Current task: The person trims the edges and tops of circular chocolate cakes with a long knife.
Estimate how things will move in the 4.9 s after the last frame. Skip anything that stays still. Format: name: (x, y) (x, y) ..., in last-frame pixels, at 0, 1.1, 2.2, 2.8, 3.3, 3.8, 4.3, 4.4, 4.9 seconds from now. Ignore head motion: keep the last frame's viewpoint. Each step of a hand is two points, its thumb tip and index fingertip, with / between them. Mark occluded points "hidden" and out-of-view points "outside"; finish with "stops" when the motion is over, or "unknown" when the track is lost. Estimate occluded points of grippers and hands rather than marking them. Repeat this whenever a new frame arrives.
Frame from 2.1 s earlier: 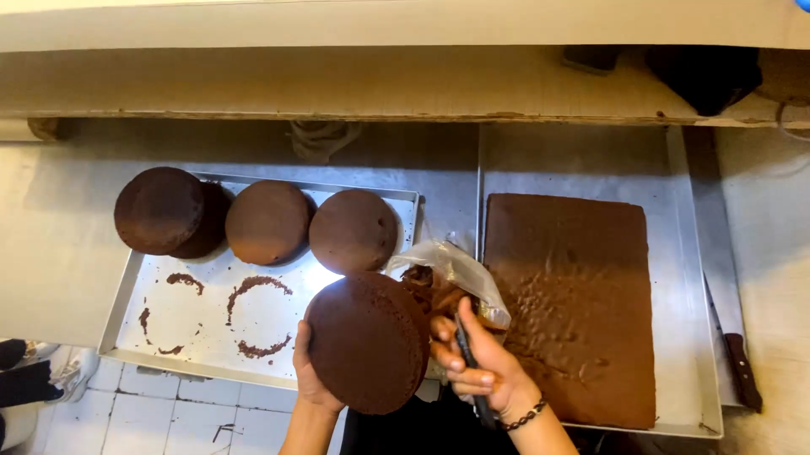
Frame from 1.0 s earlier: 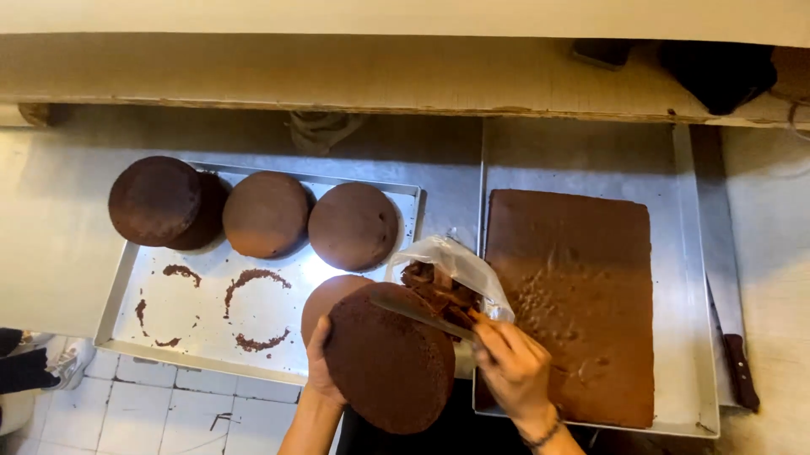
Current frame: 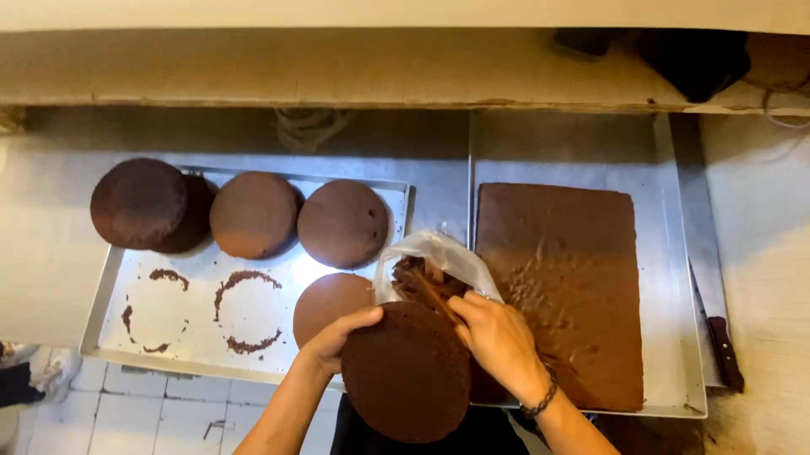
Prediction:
long knife with black handle: (443, 307) (458, 325) (468, 285) (449, 309) (362, 281) (236, 265) (149, 284) (155, 278) (193, 270)
round chocolate cake layer: (405, 372) (390, 359) (421, 351) (389, 343) (363, 347) (67, 328) (126, 314) (131, 313) (137, 318)
left hand: (376, 309)/(405, 317) (325, 314)/(368, 300) (392, 280)/(423, 291) (314, 310)/(371, 300) (292, 325)/(347, 313) (106, 339)/(37, 319) (100, 357)/(65, 342) (102, 352)/(70, 340) (171, 316)/(169, 301)
right hand: (451, 316)/(453, 304) (485, 334)/(487, 318) (481, 299)/(456, 317) (482, 324)/(487, 308) (393, 301)/(373, 283) (249, 288)/(247, 284) (170, 304)/(166, 282) (175, 303)/(173, 283) (209, 295)/(217, 286)

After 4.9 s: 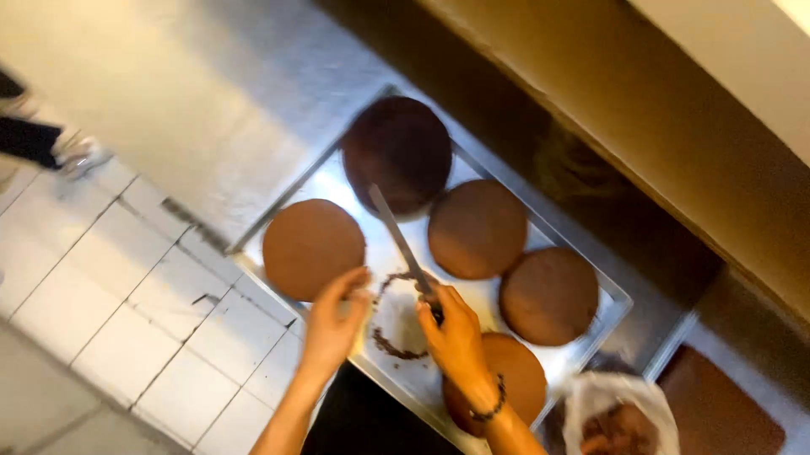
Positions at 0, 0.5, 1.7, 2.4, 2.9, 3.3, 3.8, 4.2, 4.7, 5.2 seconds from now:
long knife with black handle: (410, 259) (601, 397) outside outside outside outside outside outside outside outside
round chocolate cake layer: (477, 229) (482, 224) (564, 448) outside outside outside outside outside outside outside
left hand: (368, 295)/(363, 269) (464, 220)/(451, 207) (537, 446)/(548, 407) (547, 451)/(549, 435) outside/(585, 440) outside/(600, 454) (525, 429)/(549, 404) (530, 422)/(552, 415) outside/(573, 452) (642, 454)/(619, 428)
right hand: (420, 303)/(425, 293) (582, 445)/(578, 432) outside outside outside outside outside outside outside outside

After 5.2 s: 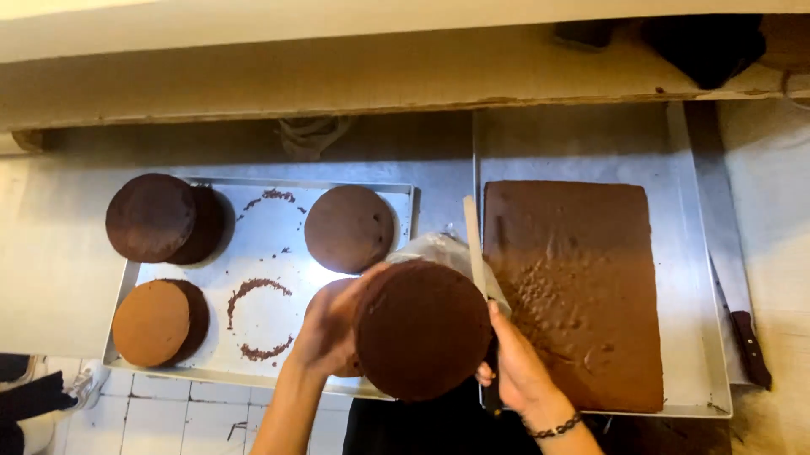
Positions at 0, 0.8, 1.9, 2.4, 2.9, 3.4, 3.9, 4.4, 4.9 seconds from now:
long knife with black handle: (481, 293) (455, 325) hidden (455, 319) (461, 330) (450, 331) (458, 313) (442, 290) (412, 295)
round chocolate cake layer: (421, 330) (387, 359) (412, 387) (388, 339) (394, 366) (407, 383) (412, 380) (386, 338) (399, 363)
left hand: (350, 281)/(399, 279) (321, 323)/(367, 302) (385, 321)/(421, 318) (306, 339)/(365, 301) (315, 323)/(371, 306) (358, 327)/(393, 321) (404, 317)/(432, 320) (311, 339)/(369, 307) (315, 339)/(374, 318)
right hand: (493, 306)/(468, 322) (486, 341)/(484, 315) (446, 322)/(449, 311) (466, 326)/(468, 313) (490, 341)/(491, 320) (479, 341)/(478, 322) (457, 324)/(465, 320) (452, 318)/(445, 318) (417, 305)/(419, 291)

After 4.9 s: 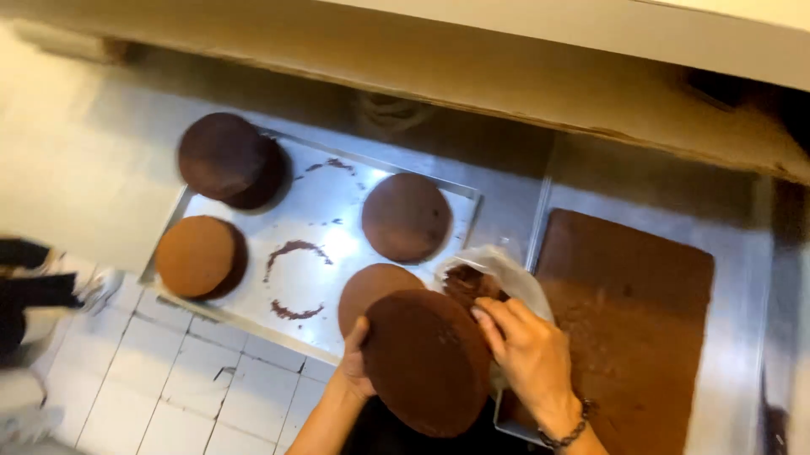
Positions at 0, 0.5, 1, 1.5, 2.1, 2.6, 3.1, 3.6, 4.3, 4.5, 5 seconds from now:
long knife with black handle: (473, 303) (400, 267) (307, 250) (302, 237) (413, 299) (452, 262) (429, 221) (499, 336) (495, 344) (496, 342) (491, 331)
round chocolate cake layer: (425, 363) (270, 283) (292, 288) (278, 286) stops
round chocolate cake layer: (376, 292) (376, 292) (376, 292) (376, 292) (387, 314) (439, 324) (407, 310) (419, 324) (431, 361) (424, 362) (429, 369)
left hand: (357, 318)/(413, 313) (265, 307)/(249, 267) (248, 319)/(222, 293) (236, 310)/(217, 287) (353, 283)/(364, 283) (442, 346)/(425, 291) (331, 301)/(385, 291) (363, 306)/(398, 293) (384, 318)/(417, 319) (378, 310)/(414, 311) (403, 301)/(425, 308)
right hand: (478, 316)/(481, 302) (409, 301)/(407, 295) (324, 272)/(326, 248) (321, 269)/(322, 247) (412, 332)/(430, 313) (483, 318)/(458, 303) (465, 305)/(445, 286) (520, 363)/(528, 347) (524, 373)/(530, 350) (522, 370)/(528, 349) (512, 356)/(517, 333)

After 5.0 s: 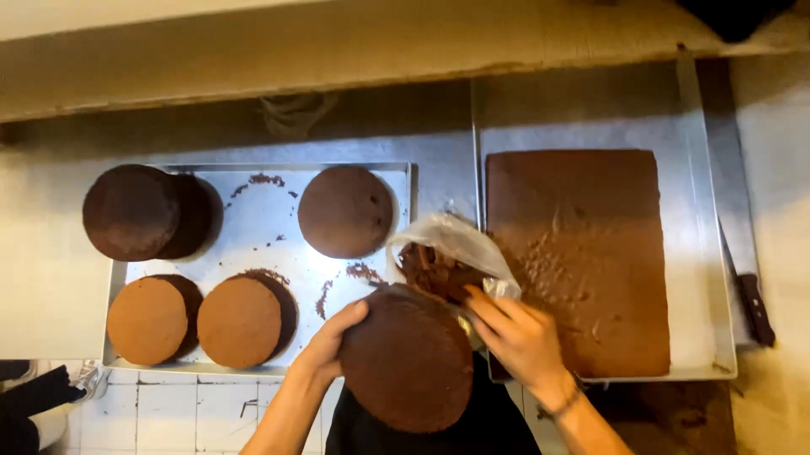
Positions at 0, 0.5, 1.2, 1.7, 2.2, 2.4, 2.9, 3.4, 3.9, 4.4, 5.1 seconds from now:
long knife with black handle: (449, 306) (471, 270) (466, 317) (419, 306) (454, 287) (474, 281) (458, 311) (451, 303) (459, 322) (467, 281) (451, 301)
round chocolate cake layer: (406, 359) (396, 319) (400, 349) (401, 367) (411, 359) (411, 328) (397, 338) (400, 347) (403, 365) (416, 337) (397, 344)
left hand: (358, 304)/(388, 300) (314, 327)/(370, 295) (331, 302)/(375, 293) (361, 306)/(387, 306) (380, 293)/(411, 297) (308, 319)/(381, 281) (328, 305)/(380, 285) (341, 295)/(381, 287) (362, 303)/(399, 303) (358, 271)/(405, 275) (326, 311)/(373, 288)
right hand: (476, 322)/(474, 300) (476, 303)/(455, 299) (494, 332)/(493, 309) (465, 325)/(465, 298) (460, 307)/(458, 315) (483, 301)/(455, 312) (477, 325)/(485, 300) (482, 320)/(480, 300) (494, 332)/(489, 315) (480, 301)/(456, 322) (483, 317)/(481, 296)

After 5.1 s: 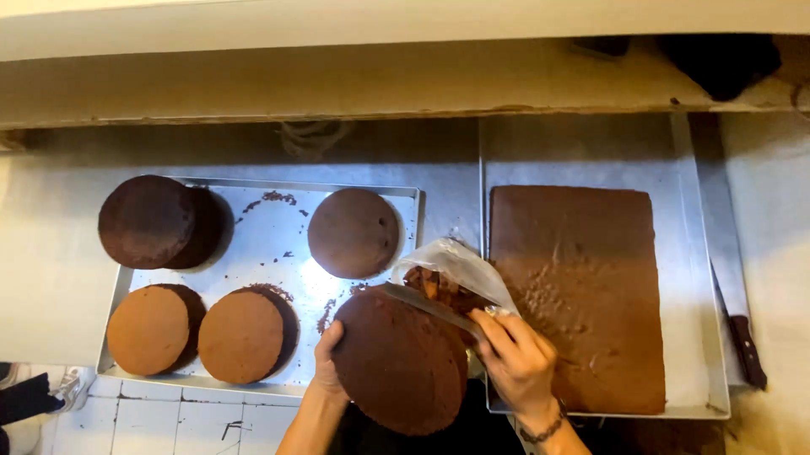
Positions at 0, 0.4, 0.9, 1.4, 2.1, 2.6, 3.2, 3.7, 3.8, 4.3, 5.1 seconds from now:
long knife with black handle: (456, 318) (447, 324) (463, 339) (454, 333) (459, 292) (256, 295) (143, 284) (174, 290) (178, 291) (394, 265) (348, 192)
round chocolate cake layer: (399, 359) (409, 376) (408, 380) (400, 391) (394, 334) (231, 356) (132, 329) (136, 326) (135, 328) (136, 335) (136, 335)
round chocolate cake layer with small holes: (352, 233) (352, 233) (352, 233) (352, 233) (352, 233) (352, 233) (352, 233) (352, 233) (352, 233) (357, 236) (369, 274)
left hand: (331, 322)/(377, 302) (346, 329)/(387, 316) (356, 322)/(398, 311) (368, 331)/(410, 318) (314, 339)/(353, 316) (187, 402)/(208, 376) (102, 370)/(115, 360) (108, 371)/(116, 360) (107, 372)/(113, 359) (309, 244)/(301, 230) (301, 278)/(327, 261)
right hand: (486, 336)/(485, 316) (480, 344)/(481, 319) (490, 347)/(489, 329) (494, 356)/(489, 328) (451, 333)/(444, 314) (245, 321)/(256, 305) (132, 306)/(149, 290) (163, 313)/(180, 303) (170, 312)/(187, 302) (380, 280)/(384, 270) (393, 262)/(398, 250)

